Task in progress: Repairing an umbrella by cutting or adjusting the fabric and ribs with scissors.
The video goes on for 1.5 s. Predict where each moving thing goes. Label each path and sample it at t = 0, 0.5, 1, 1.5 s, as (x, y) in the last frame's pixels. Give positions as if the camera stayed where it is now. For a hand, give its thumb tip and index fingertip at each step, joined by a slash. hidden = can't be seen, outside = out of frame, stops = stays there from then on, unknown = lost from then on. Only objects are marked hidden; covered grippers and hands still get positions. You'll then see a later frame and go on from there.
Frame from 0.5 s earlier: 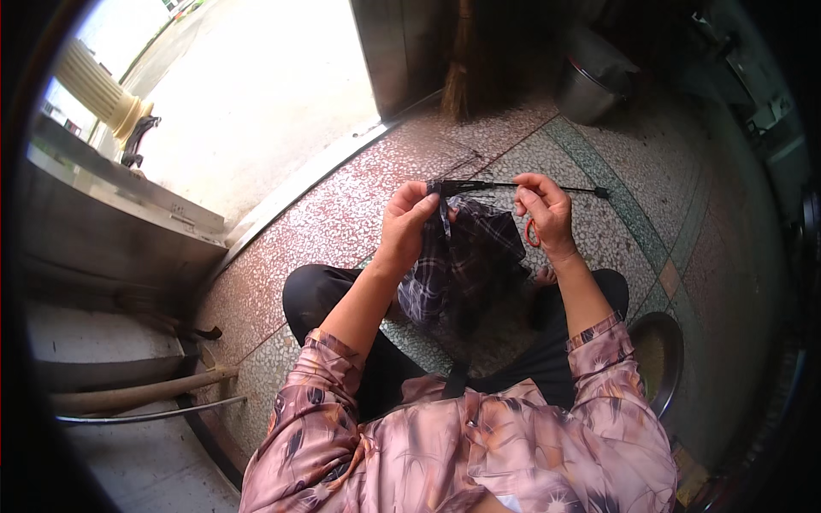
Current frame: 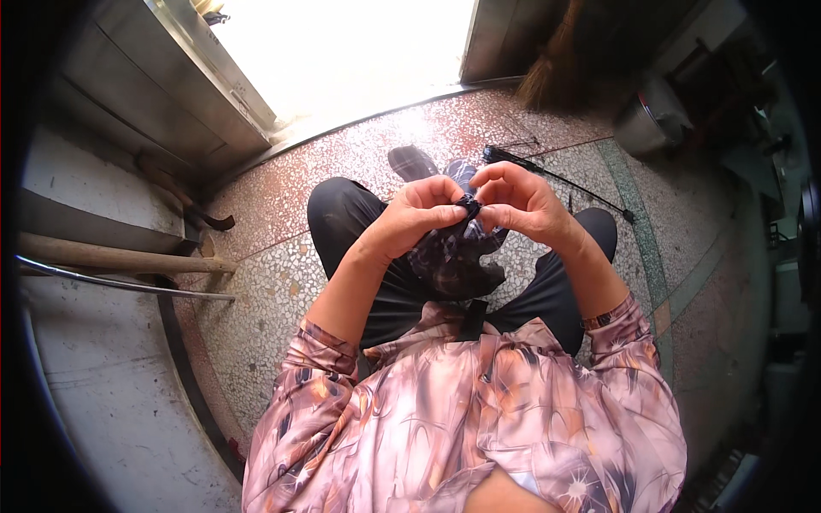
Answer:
dark plaid umbrella fabric: (454, 246) (456, 263) (467, 263) (460, 262)
left hand: (461, 211)/(462, 202) (467, 231)/(471, 225) (482, 226)/(482, 218) (475, 227)/(478, 226)
right hand: (490, 211)/(477, 186) (485, 234)/(475, 222) (493, 219)/(489, 211) (494, 226)/(487, 215)

